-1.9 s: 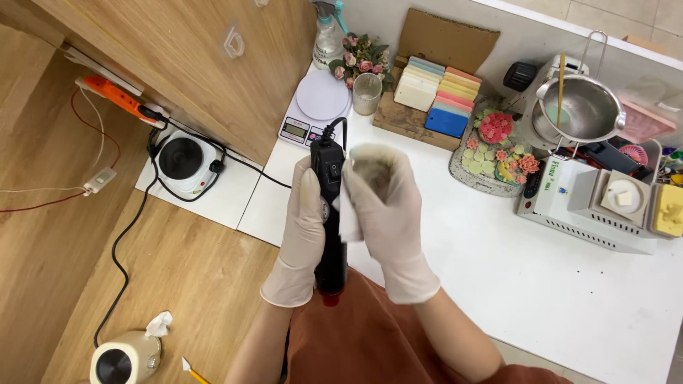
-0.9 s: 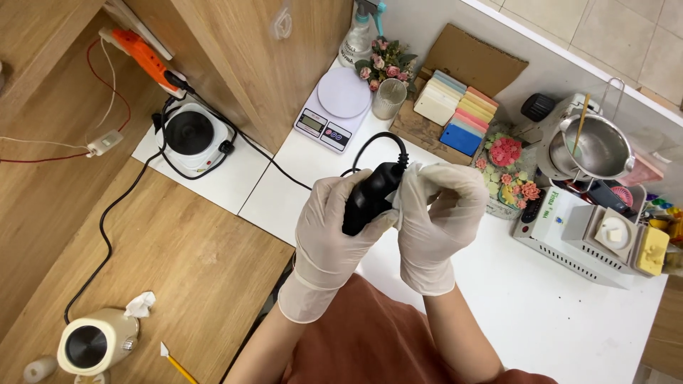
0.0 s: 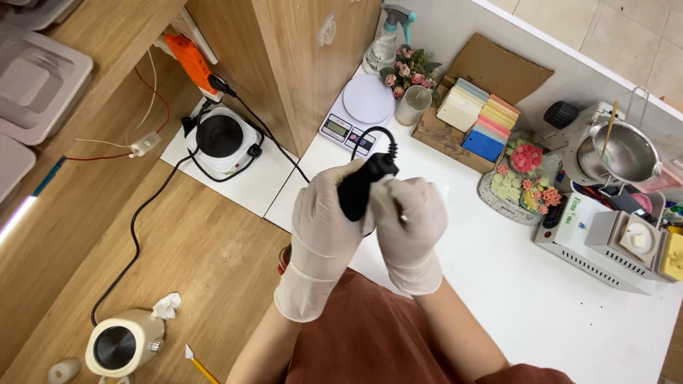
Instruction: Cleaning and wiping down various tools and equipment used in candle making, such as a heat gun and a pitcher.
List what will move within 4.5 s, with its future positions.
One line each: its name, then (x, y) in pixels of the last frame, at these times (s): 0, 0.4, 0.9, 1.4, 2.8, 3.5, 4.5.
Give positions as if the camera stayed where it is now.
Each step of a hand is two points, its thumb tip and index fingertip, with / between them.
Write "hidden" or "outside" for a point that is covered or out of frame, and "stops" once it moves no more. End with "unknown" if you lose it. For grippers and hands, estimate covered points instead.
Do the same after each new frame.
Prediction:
black heat gun with red nozzle: (361, 188) (310, 207) (325, 214) (320, 199) (333, 211) (314, 219) (346, 213)
white tissue: (386, 192) (376, 187) (325, 216) (322, 218) (360, 146) (340, 214) (475, 225)
left hand: (368, 198)/(352, 167) (285, 170)/(280, 136) (290, 169)/(315, 156) (291, 145)/(316, 138) (312, 160)/(327, 148) (293, 155)/(319, 154) (323, 198)/(311, 218)
right hand: (379, 183)/(384, 192) (386, 159)/(394, 169) (324, 206)/(338, 203) (318, 207)/(325, 201) (357, 128)/(367, 124) (332, 204)/(344, 202) (477, 207)/(462, 218)

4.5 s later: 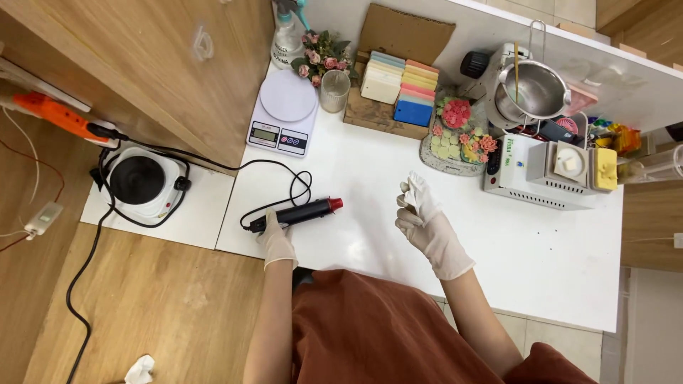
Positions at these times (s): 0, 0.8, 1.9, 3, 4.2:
black heat gun with red nozzle: (299, 214) (300, 187) stops
white tissue: (418, 194) (393, 224) (413, 316) (361, 281) hidden
green plastic bag: hidden hidden (333, 286) (344, 270) (352, 293)
left hand: (269, 208)/(265, 230) (353, 236)/(356, 230) (382, 317)/(376, 316) (358, 297)/(355, 290) (379, 326)/(369, 351)
right hand: (415, 176)/(405, 191) (386, 219)/(390, 217) (408, 318)/(404, 305) (356, 273)/(356, 272) (409, 311)/(403, 310)

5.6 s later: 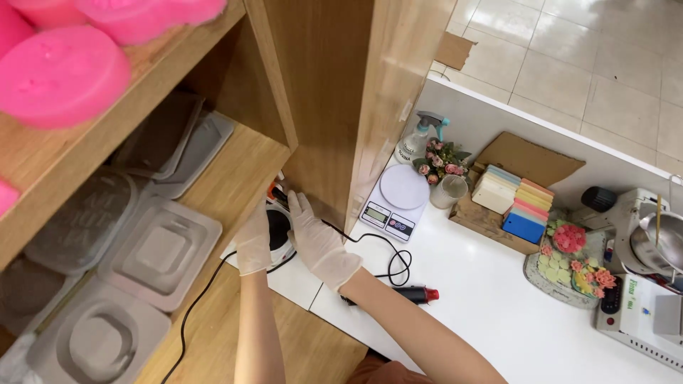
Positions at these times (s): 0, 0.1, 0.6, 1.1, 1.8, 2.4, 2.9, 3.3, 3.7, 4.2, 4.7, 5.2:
black heat gun with red nozzle: (406, 294) (406, 294) (406, 294) (385, 307) (480, 269) (516, 265) (589, 380) (532, 313) outside (495, 339) (540, 292) (490, 292)
left hand: (260, 207)/(261, 187) (262, 210)/(258, 198) (251, 207)/(263, 201) (384, 319)/(375, 291) (489, 283)/(478, 274) (531, 287)/(513, 261) (577, 371)/(584, 360) (546, 354)/(514, 303) outside/(552, 371) (481, 350)/(484, 316) (533, 339)/(492, 257) (478, 295)/(465, 300)
right hand: (290, 231)/(291, 193) (291, 225)/(300, 198) (337, 272)/(335, 265) (578, 299)/(574, 295) (580, 362)/(575, 355) (557, 372)/(572, 378) (645, 341)/(656, 339) (653, 371)/outside (549, 322)/(558, 341) outside (493, 345)/(487, 359) outside

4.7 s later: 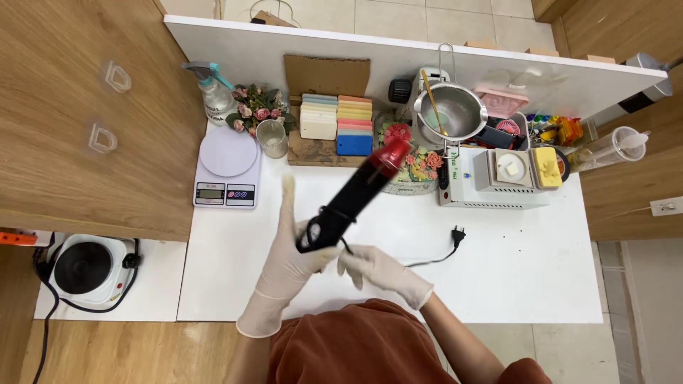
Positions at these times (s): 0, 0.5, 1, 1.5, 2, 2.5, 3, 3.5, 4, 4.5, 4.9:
black heat gun with red nozzle: (352, 198) (327, 211) (420, 293) (354, 245) (419, 267) (334, 212) (406, 322) (332, 221) (394, 310) (346, 268) (323, 280)
left hand: (342, 252)/(292, 186) (304, 224)/(300, 233) (352, 311)/(360, 267) (339, 266)/(330, 237) (364, 299)/(365, 214) (326, 241)/(309, 210) (354, 332)/(384, 297) (323, 250)/(290, 204) (349, 328)/(371, 307) (349, 286)/(355, 271) (327, 289)/(340, 275)
right hand: (344, 259)/(344, 272) (418, 279)/(422, 271) (377, 236)/(374, 239) (389, 311)/(388, 295) (373, 244)/(367, 243) (417, 275)/(422, 271) (434, 250)/(427, 241) (363, 249)/(362, 229) (399, 286)/(397, 279) (355, 239)/(334, 247) (337, 260)/(331, 258)

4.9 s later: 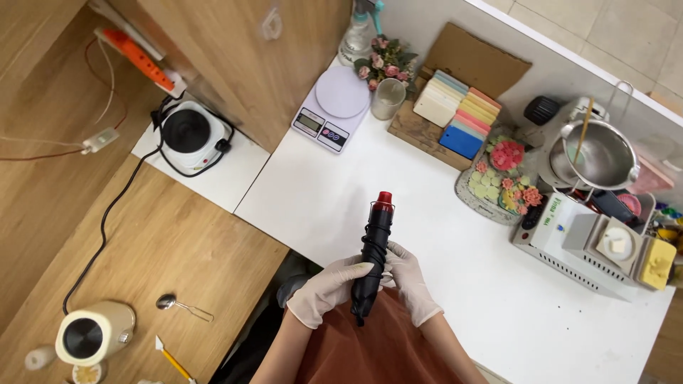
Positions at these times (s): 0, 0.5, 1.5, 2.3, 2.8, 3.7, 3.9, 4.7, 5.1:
black heat gun with red nozzle: (372, 254) (280, 235) (148, 160) (160, 169) (177, 194) hidden hidden hidden hidden
left hand: (371, 264)/(383, 261) (295, 239)/(281, 225) (178, 162)/(129, 173) (186, 175)/(129, 190) (286, 210)/(239, 187) (468, 315)/(481, 284) (469, 324)/(484, 293) outside/(537, 349) (557, 382)/(555, 345)
right hand: (381, 248)/(376, 243) (327, 234)/(318, 234) (367, 242)/(357, 247) (391, 250)/(378, 253) (431, 277)/(417, 273) (497, 366)/(480, 353) (491, 382)/(474, 365) outside outside

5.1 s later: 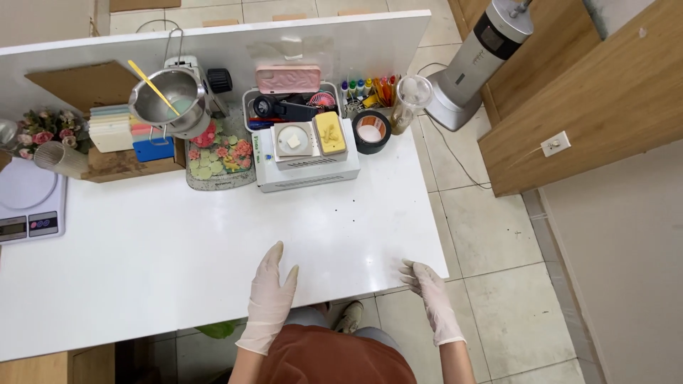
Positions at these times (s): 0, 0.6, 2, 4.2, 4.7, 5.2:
white tissue: hidden hidden hidden hidden (237, 335) (283, 229)
dark handheld fan: (284, 109) (284, 109) (187, 292) hidden (238, 218) (258, 249)
green plastic bag: (219, 330) (219, 330) (219, 330) (260, 321) (212, 303) (212, 303)
left hand: (295, 269)/(278, 243) (259, 247)/(248, 230) (275, 341)/(274, 337) (269, 346)/(268, 348) (229, 348)/(225, 322) (272, 248)/(277, 240)
right hand: (417, 264)/(404, 263) (308, 105)/(310, 101) (183, 298)/(193, 301) unknown

